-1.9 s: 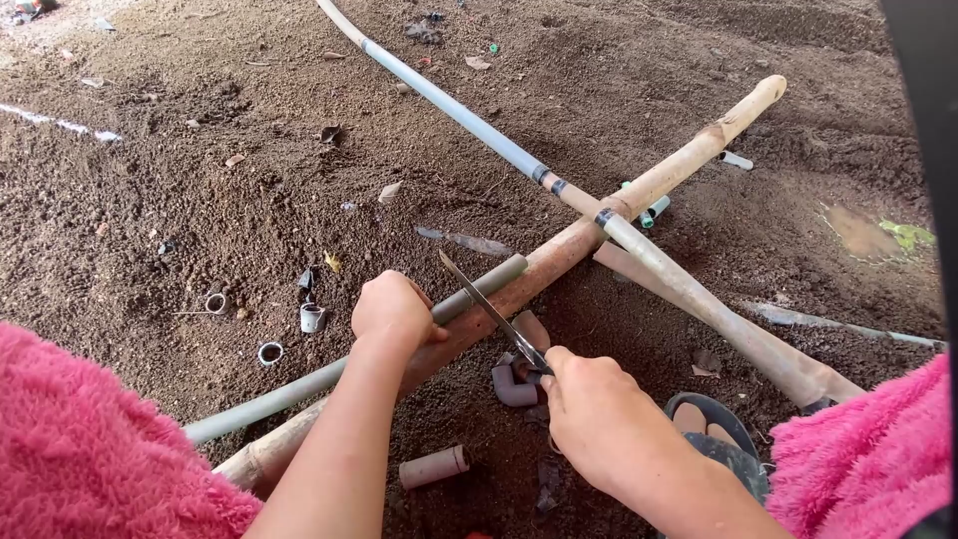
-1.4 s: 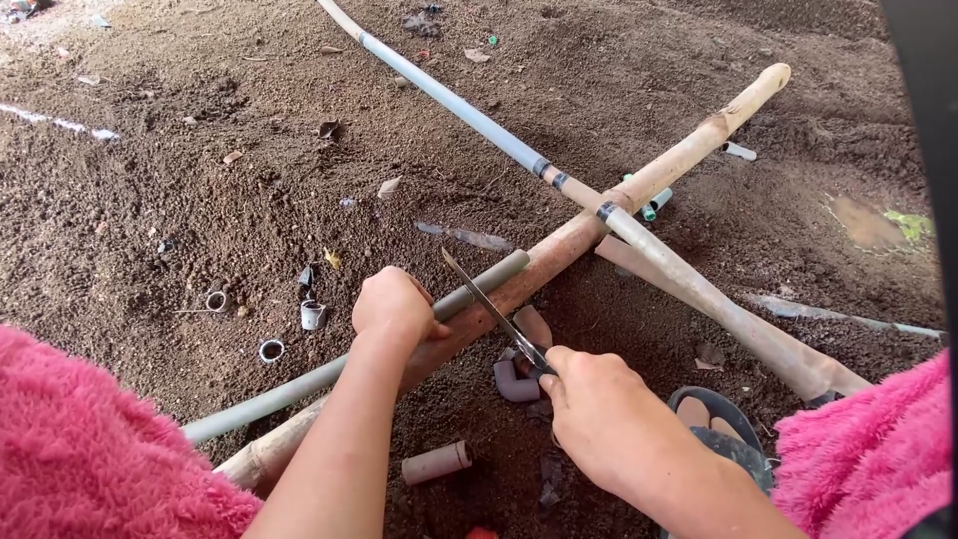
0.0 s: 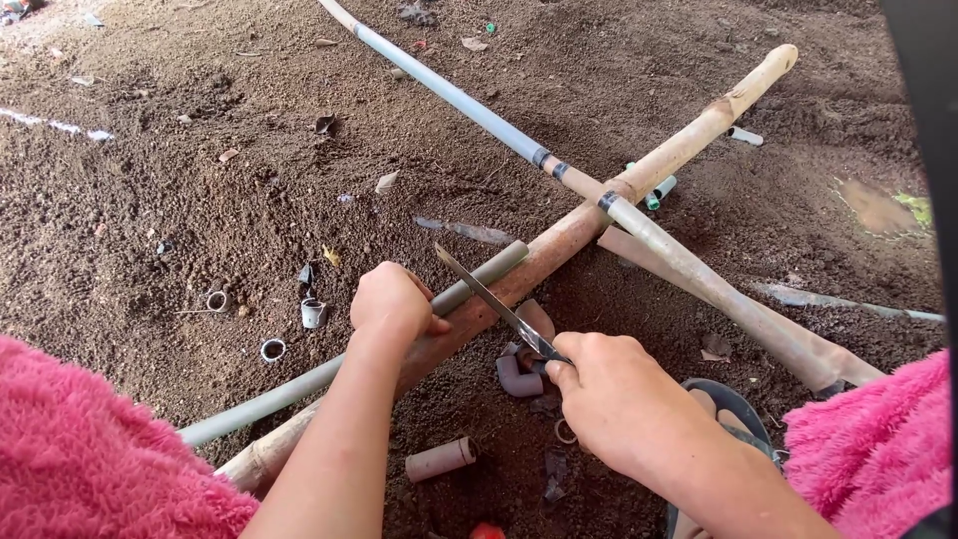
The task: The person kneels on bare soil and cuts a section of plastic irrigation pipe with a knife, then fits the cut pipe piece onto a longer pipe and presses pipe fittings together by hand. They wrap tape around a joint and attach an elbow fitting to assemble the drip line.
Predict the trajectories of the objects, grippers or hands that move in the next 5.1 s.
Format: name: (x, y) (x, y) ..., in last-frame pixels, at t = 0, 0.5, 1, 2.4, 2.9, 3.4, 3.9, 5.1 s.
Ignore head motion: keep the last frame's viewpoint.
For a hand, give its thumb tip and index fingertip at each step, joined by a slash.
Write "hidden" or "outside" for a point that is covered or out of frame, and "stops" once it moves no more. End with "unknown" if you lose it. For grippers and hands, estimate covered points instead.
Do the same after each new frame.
hacksaw blade with taped handle: (504, 311) (507, 314) (486, 307) (489, 311) (492, 314) (486, 311) (487, 318) (482, 308)
grey-green plastic pipe: (353, 359) (354, 359) (358, 361) (372, 365) (369, 365) (366, 360) (360, 358) (371, 365)
left hand: (446, 324)/(431, 313) (446, 326)/(431, 312) (443, 316)/(434, 317) (432, 329)/(430, 323) (440, 333)/(439, 323) (427, 317)/(425, 319) (413, 310)/(421, 318) (431, 329)/(430, 328)
right hand: (564, 365)/(556, 398) (567, 368)/(563, 398) (518, 361)/(521, 369) (537, 373)/(531, 363) (528, 369)/(533, 378) (520, 371)/(532, 388) (555, 395)/(549, 396) (522, 369)/(523, 367)

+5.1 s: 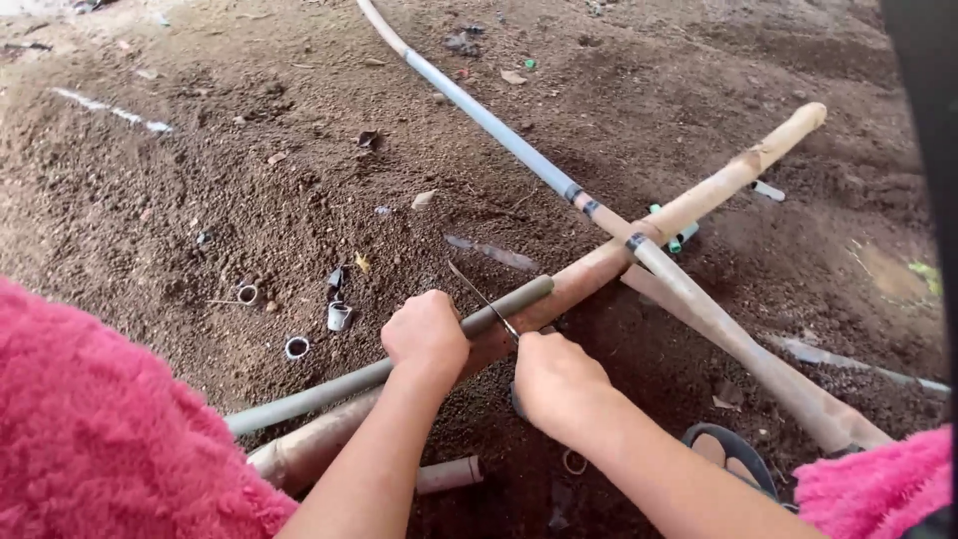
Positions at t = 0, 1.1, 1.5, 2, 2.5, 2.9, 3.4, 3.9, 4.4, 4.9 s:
hacksaw blade with taped handle: (504, 322) (512, 340) (518, 339) (505, 320) (539, 261) (542, 304) (605, 237) (609, 210) (622, 239) (619, 250)
grey-green plastic pipe: (389, 368) (376, 369) (384, 368) (389, 365) (378, 364) (369, 341) (378, 357) (399, 366) (394, 365) (391, 361)
left hand: (450, 338)/(449, 337) (440, 341)/(445, 336) (451, 342)/(452, 333) (458, 334)/(460, 327) (452, 344)/(446, 318) (462, 319)/(449, 303) (489, 309)/(483, 314) (522, 337)/(518, 322) (524, 334)/(518, 318) (530, 329)/(525, 320)
right hand: (540, 384)/(539, 382) (569, 411)/(560, 426) (581, 417)/(570, 424) (528, 359)/(532, 394) (584, 334)/(576, 355) (595, 311)/(569, 329) (594, 306)/(588, 321) (599, 267)/(588, 280) (587, 261)/(593, 270) (590, 262)/(593, 275)

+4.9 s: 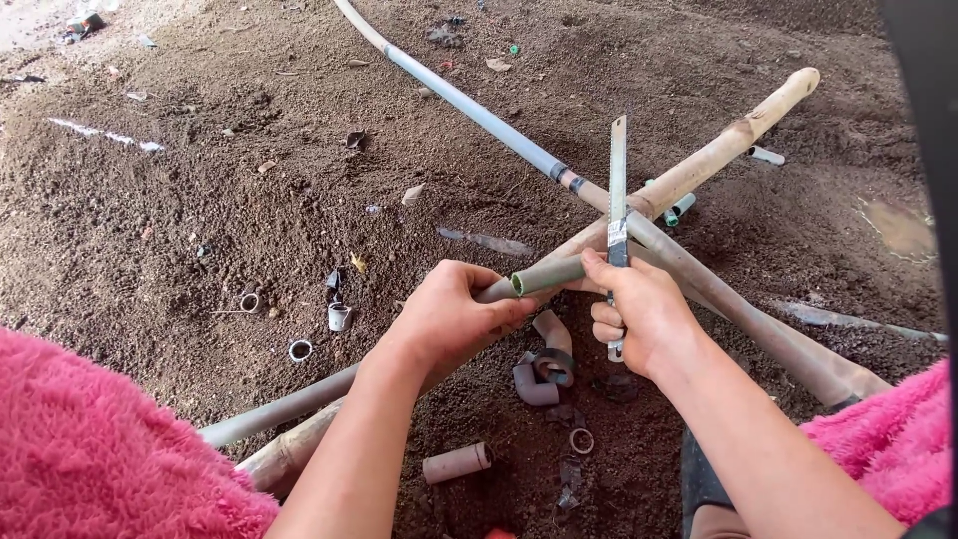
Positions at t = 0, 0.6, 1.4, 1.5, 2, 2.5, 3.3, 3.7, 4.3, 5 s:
hacksaw blade with taped handle: (617, 232) (606, 255) (523, 311) (527, 322) (503, 321) (525, 298) (509, 340) (514, 350) (521, 347) (526, 342)
grey-green plastic pipe: (394, 355) (382, 354) (367, 340) (363, 340) (352, 354) (402, 350) (377, 365) (378, 367) (381, 373) (387, 373)
left hand: (530, 316)/(525, 307) (504, 303)/(480, 313) (421, 258)/(427, 311) (419, 257)/(428, 311) (423, 268)/(424, 328) (462, 277)/(464, 329) (430, 291)/(421, 320) (441, 310)/(440, 342) (437, 305)/(438, 345) (451, 306)/(451, 348)
right hand: (588, 246)/(592, 259) (597, 272)/(585, 287) (583, 379)/(594, 390) (588, 395)/(599, 419) (556, 394)/(546, 389) (551, 363)/(556, 365) (568, 437)/(556, 419) (571, 434)/(564, 435) (561, 409)/(572, 426) (570, 406)/(585, 431)

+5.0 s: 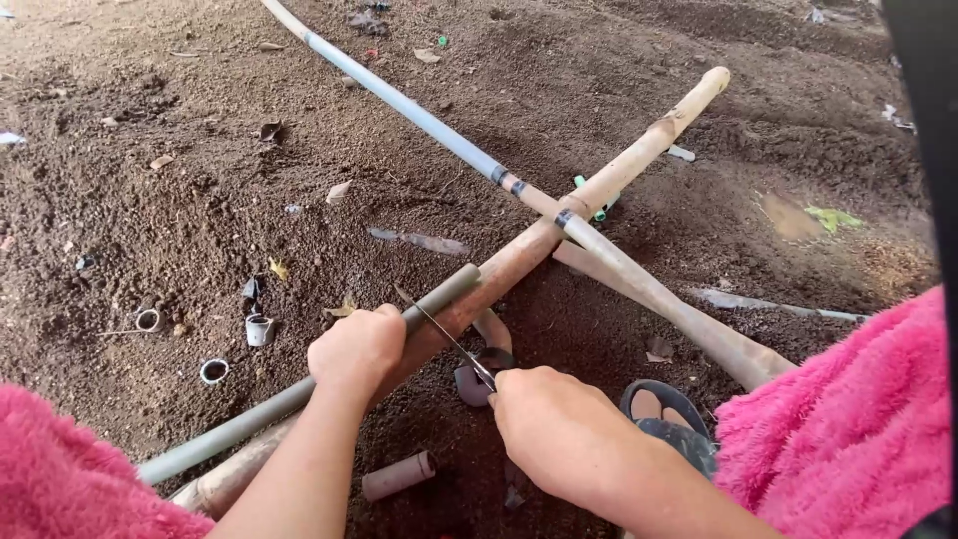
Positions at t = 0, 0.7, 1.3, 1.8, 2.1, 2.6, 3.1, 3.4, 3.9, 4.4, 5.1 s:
hacksaw blade with taped handle: (458, 346) (444, 333) (455, 358) (468, 362) (459, 344) (446, 354) (439, 352) (444, 357) (440, 346) (455, 349) (448, 264)
grey-green plastic pipe: (313, 386) (326, 392) (312, 393) (325, 385) (343, 386) (320, 387) (316, 390) (318, 388) (327, 387) (321, 381) (288, 343)
left hand: (382, 310)/(384, 354) (395, 321)/(395, 363) (383, 319)/(381, 365) (373, 304)/(362, 313) (388, 307)/(375, 309) (360, 311)/(352, 301) (357, 314)/(359, 305) (361, 317)/(355, 305) (363, 321)/(370, 309) (357, 307)/(351, 307) (341, 244)/(355, 307)
right hand: (504, 409)/(519, 432) (478, 385)/(485, 408) (490, 416)/(503, 439) (511, 422)/(527, 450) (477, 393)/(494, 417) (476, 415)/(490, 436) (486, 422)/(484, 431) (478, 428)/(488, 445) (480, 406)/(481, 423) (479, 388)/(494, 435) (465, 320)/(469, 373)

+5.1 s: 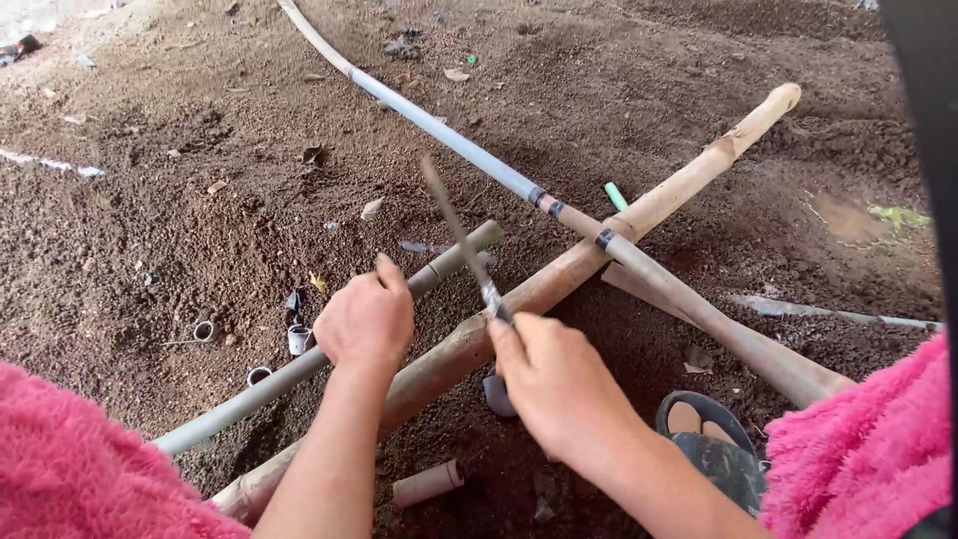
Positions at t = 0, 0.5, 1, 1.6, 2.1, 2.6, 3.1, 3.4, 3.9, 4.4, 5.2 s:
hacksaw blade with taped handle: (479, 273) (472, 319) (479, 325) (477, 316) (484, 319) (469, 336) (482, 313) (469, 345) (512, 233) (529, 241) (503, 273)
grey-green plastic pipe: (332, 350) (337, 367) (329, 361) (354, 382) (368, 378) (331, 374) (367, 373) (347, 352) (335, 341) (348, 360) (358, 400)
left hand: (379, 257)/(393, 317) (399, 286)/(416, 340) (381, 279)/(391, 331) (423, 296)/(426, 356) (423, 294)/(435, 352) (394, 285)/(400, 342) (427, 297)/(424, 344) (406, 266)/(414, 319) (397, 250)/(403, 291) (425, 275)/(429, 316) (471, 375)/(459, 359)
right hand: (496, 326)/(501, 377) (515, 375)/(527, 397) (531, 383)/(541, 411) (516, 378)/(517, 395) (512, 365)/(516, 387) (499, 391)/(511, 408) (508, 367)/(516, 377) (491, 415)/(498, 420) (526, 306)/(520, 359) (541, 294)/(538, 331) (522, 339)/(528, 295)

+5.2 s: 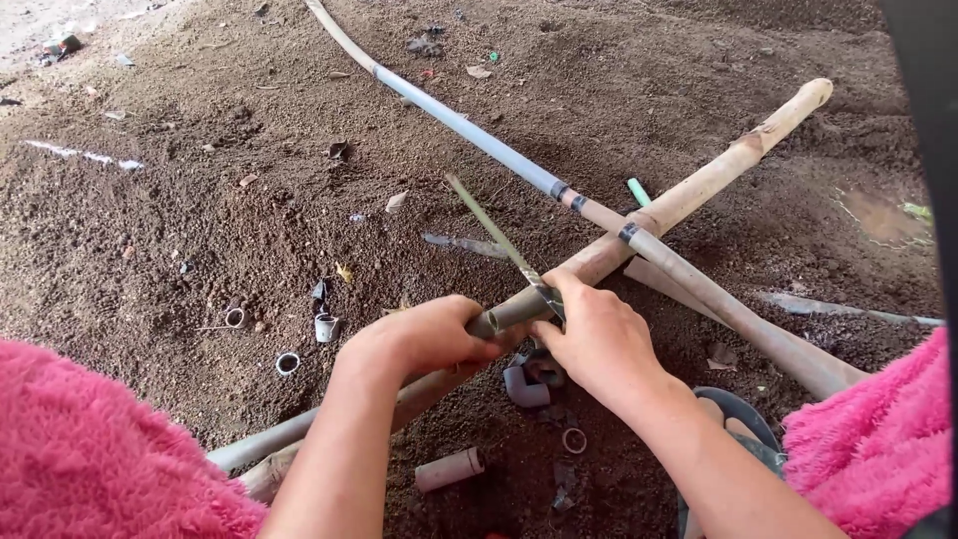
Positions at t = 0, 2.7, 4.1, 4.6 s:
hacksaw blade with taped handle: (524, 265) (532, 253) (491, 275) (483, 293)
grey-green plastic pipe: (382, 386) (383, 355) (379, 343) (361, 338)
right hand: (543, 330)/(549, 287) (524, 302)/(546, 294) (517, 336)/(521, 341) (529, 377)/(517, 367)

